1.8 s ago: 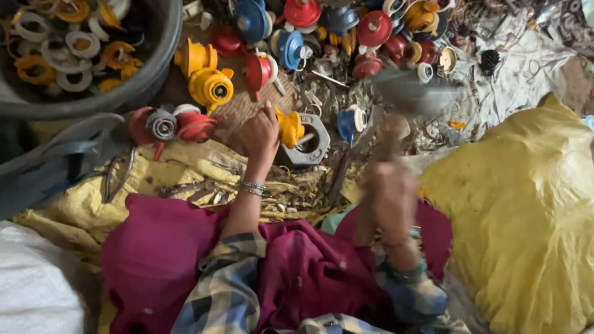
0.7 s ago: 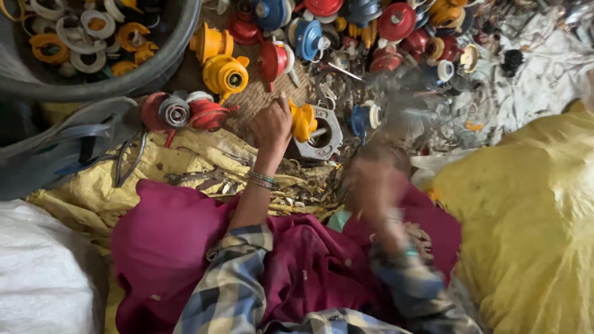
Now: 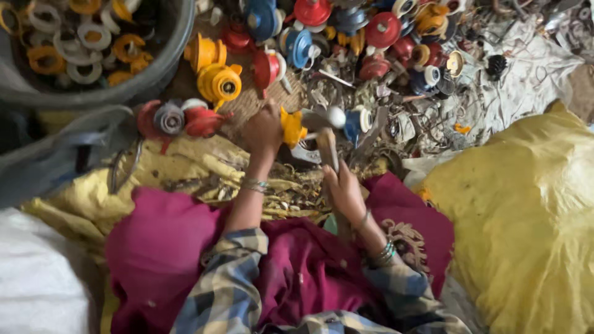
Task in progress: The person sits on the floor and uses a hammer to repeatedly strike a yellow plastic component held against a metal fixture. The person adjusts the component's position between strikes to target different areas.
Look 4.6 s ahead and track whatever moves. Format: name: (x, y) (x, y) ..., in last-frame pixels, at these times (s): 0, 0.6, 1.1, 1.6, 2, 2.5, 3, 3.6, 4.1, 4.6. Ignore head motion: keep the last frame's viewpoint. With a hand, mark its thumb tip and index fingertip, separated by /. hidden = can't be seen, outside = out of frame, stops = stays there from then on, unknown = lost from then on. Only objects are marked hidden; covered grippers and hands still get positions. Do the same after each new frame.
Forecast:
wooden-handled hammer: (328, 147) (413, 146) (551, 163) (542, 182) (351, 145) (346, 149) (542, 177) (537, 166) (531, 165) (344, 153)
right hand: (331, 164)/(333, 167) (371, 159)/(370, 154) (515, 178)/(490, 148) (544, 202)/(517, 167) (347, 172)/(346, 173) (346, 159)/(337, 175) (486, 191)/(477, 167) (497, 190)/(471, 180) (488, 199)/(449, 162) (351, 176)/(347, 183)

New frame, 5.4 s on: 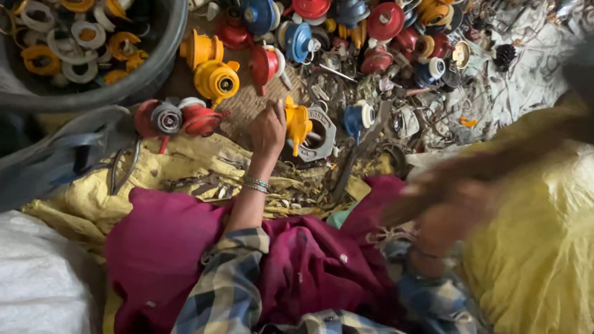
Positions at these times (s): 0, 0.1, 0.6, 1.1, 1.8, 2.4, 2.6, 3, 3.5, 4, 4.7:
wooden-handled hammer: (524, 148) (552, 192) (387, 141) (338, 148) (330, 158) (328, 160) (328, 159) (326, 158) (319, 159) (323, 157) (326, 157)
yellow gas regulator: (297, 124) (298, 125) (296, 122) (296, 122) (294, 127) (274, 113) (268, 96) (269, 93) (258, 93) (255, 94) (278, 117)
left hand: (281, 101)/(276, 111) (281, 102)/(277, 111) (280, 101)/(275, 107) (280, 99)/(277, 110) (283, 117)/(275, 109) (258, 116)/(257, 119) (272, 115)/(269, 123) (281, 109)/(270, 95) (273, 112)/(253, 92) (243, 93)/(237, 83) (257, 99)/(261, 110)
right hand: (485, 188)/(447, 172) (515, 218)/(478, 190) (385, 177)/(379, 175) (334, 171)/(342, 171) (334, 169)/(324, 178) (330, 170)/(323, 181) (330, 169)/(322, 180) (328, 170)/(320, 180) (321, 171)/(312, 179) (324, 168)/(317, 178) (326, 167)/(320, 177)

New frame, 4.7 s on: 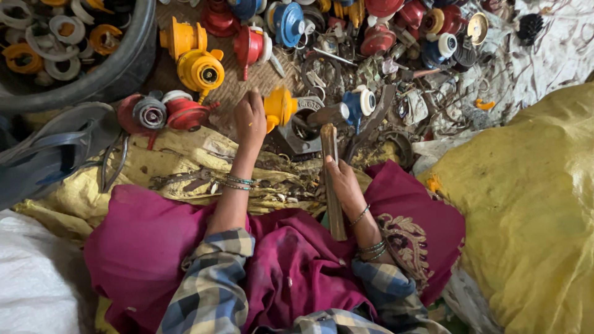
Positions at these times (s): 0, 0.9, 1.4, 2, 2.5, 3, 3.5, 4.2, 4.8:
wooden-handled hammer: (329, 147) (332, 142) (333, 133) (405, 133) (545, 168) (408, 121) (354, 132) (345, 141) (338, 138)
yellow gas regulator: (278, 107) (290, 111) (297, 112) (299, 113) (295, 112) (297, 113) (294, 110) stops
left hand: (255, 88)/(261, 100) (274, 94)/(273, 103) (281, 96)/(278, 107) (283, 98)/(279, 111) (279, 98)/(276, 109) (283, 98)/(279, 110) (278, 95)/(275, 107) (274, 95)/(270, 108) (274, 97)/(270, 109)
right hand: (329, 158)/(324, 167) (328, 165)/(332, 160) (332, 162)/(339, 150) (369, 163)/(374, 143) (484, 191)/(464, 159) (402, 173)/(390, 160) (350, 164)/(348, 161) (345, 172)/(343, 175) (340, 169)/(342, 172)

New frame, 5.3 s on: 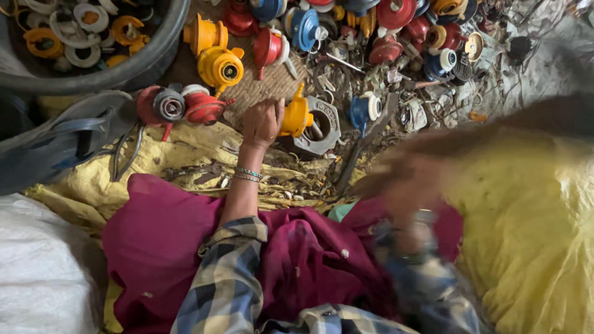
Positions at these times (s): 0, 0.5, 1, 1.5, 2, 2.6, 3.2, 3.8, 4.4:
wooden-handled hammer: (501, 135) (546, 164) (366, 138) (478, 146) (374, 147) (506, 168) (551, 193) (539, 157) (468, 133)
right hand: (416, 148)/(410, 134) (523, 209)/(499, 163) (369, 175)/(362, 173) (435, 193)/(425, 167) (370, 170)/(371, 161) (426, 187)/(412, 170) (466, 201)/(447, 194) (446, 186)/(463, 175) (425, 182)/(409, 181)

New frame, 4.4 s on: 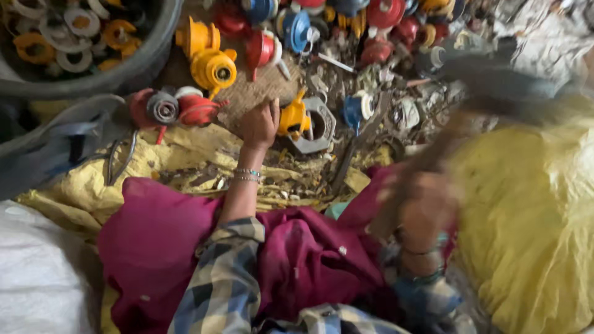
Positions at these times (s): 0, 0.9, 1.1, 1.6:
wooden-handled hammer: (459, 130) (545, 191) (515, 154) (500, 133)
right hand: (419, 179)/(403, 178) (525, 213)/(500, 172) (439, 181)/(428, 160) (466, 176)/(434, 162)

